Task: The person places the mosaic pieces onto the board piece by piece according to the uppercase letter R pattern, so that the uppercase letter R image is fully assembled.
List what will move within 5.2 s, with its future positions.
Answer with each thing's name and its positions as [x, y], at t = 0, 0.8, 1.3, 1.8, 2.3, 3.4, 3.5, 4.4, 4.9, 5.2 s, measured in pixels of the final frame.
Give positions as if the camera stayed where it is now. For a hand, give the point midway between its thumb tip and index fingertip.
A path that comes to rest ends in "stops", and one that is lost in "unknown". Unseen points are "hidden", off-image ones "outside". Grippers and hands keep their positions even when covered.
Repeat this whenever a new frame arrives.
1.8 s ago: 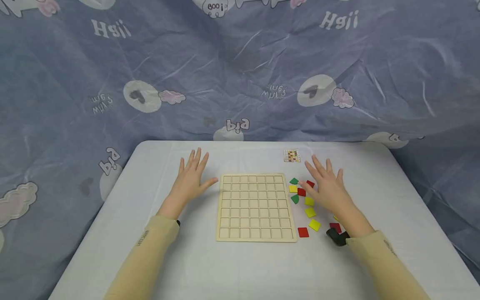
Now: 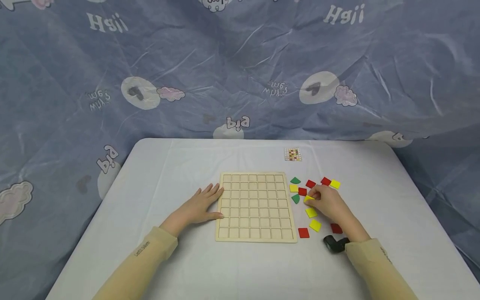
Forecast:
yellow square tile: [309, 199] [254, 184] [245, 185] stops
red square tile: [302, 192] [302, 192] [302, 192] [302, 192] [302, 192] [299, 186] [294, 183] [254, 185] stops
right hand: [313, 201] [259, 182] [250, 184] [259, 180] [309, 184] [304, 187] [299, 184] [258, 184] [261, 183] [280, 178]

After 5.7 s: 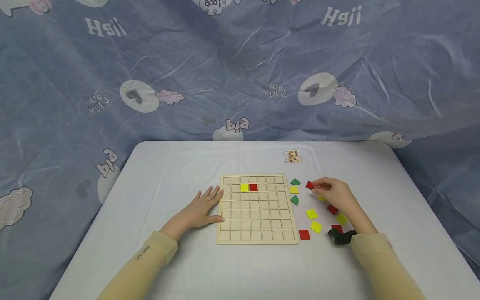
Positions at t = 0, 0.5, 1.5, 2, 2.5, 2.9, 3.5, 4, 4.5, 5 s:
yellow square tile: [321, 197] [323, 196] [294, 184] [265, 186] stops
right hand: [318, 188] [328, 200] [299, 185] [270, 185] [268, 186] [279, 178] [298, 181] [297, 185] [300, 189] [296, 183]

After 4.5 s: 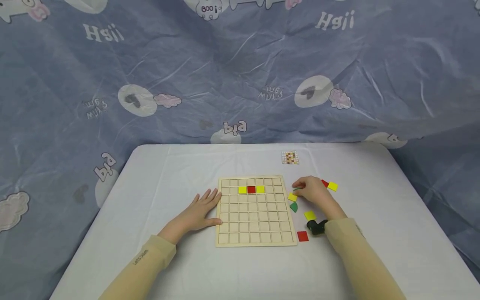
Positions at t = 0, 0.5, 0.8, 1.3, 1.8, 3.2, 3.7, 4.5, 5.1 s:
green quarter-circle tile: [296, 190] [291, 185] [283, 184] [273, 183] [269, 188] stops
red square tile: [309, 188] [309, 188] [309, 188] [309, 188] [309, 188] [309, 188] [309, 192] [308, 191] [276, 192]
right hand: [298, 190] [293, 184] [288, 181] [279, 182] [275, 187] [310, 184] [312, 194] [310, 193] [280, 191]

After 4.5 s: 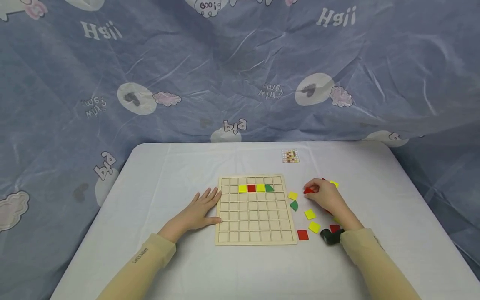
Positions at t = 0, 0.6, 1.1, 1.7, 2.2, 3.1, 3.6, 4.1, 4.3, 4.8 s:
red square tile: [308, 190] [277, 191] [271, 195] stops
green quarter-circle tile: [294, 205] [294, 205] [294, 205] [294, 205] [294, 205] [294, 205] [277, 201] [271, 204] stops
right hand: [310, 192] [280, 190] [276, 194] [288, 192] [299, 205] [301, 206] [284, 201] [277, 204] [276, 204] [286, 196]

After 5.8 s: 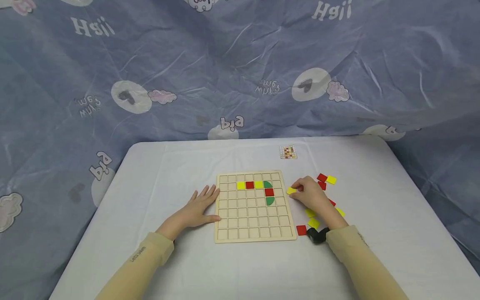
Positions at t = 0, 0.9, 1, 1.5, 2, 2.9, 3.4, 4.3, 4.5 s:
yellow square tile: [291, 191] [273, 192] [267, 194] [260, 202] stops
red square tile: [331, 203] [331, 203] [331, 203] [331, 203] [331, 203] [328, 203] [327, 201] [267, 197] [257, 200]
right hand: [296, 192] [280, 192] [275, 194] [266, 200] [271, 196] [333, 203] [331, 204] [273, 196] [262, 198]

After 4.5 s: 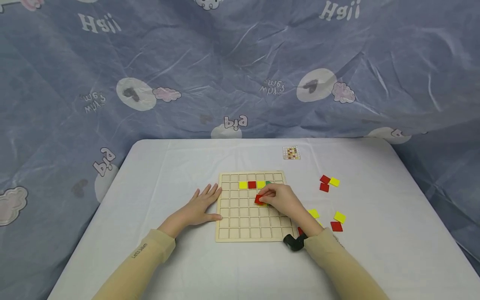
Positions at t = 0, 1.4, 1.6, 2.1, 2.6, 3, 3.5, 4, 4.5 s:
yellow square tile: [313, 213] [313, 213] [313, 213] [312, 212] [316, 217] [291, 203] [250, 197] [245, 202] [244, 202]
right hand: [265, 199] [292, 194] [308, 201] [315, 215] [317, 218] [296, 206] [257, 197] [250, 199] [250, 200]

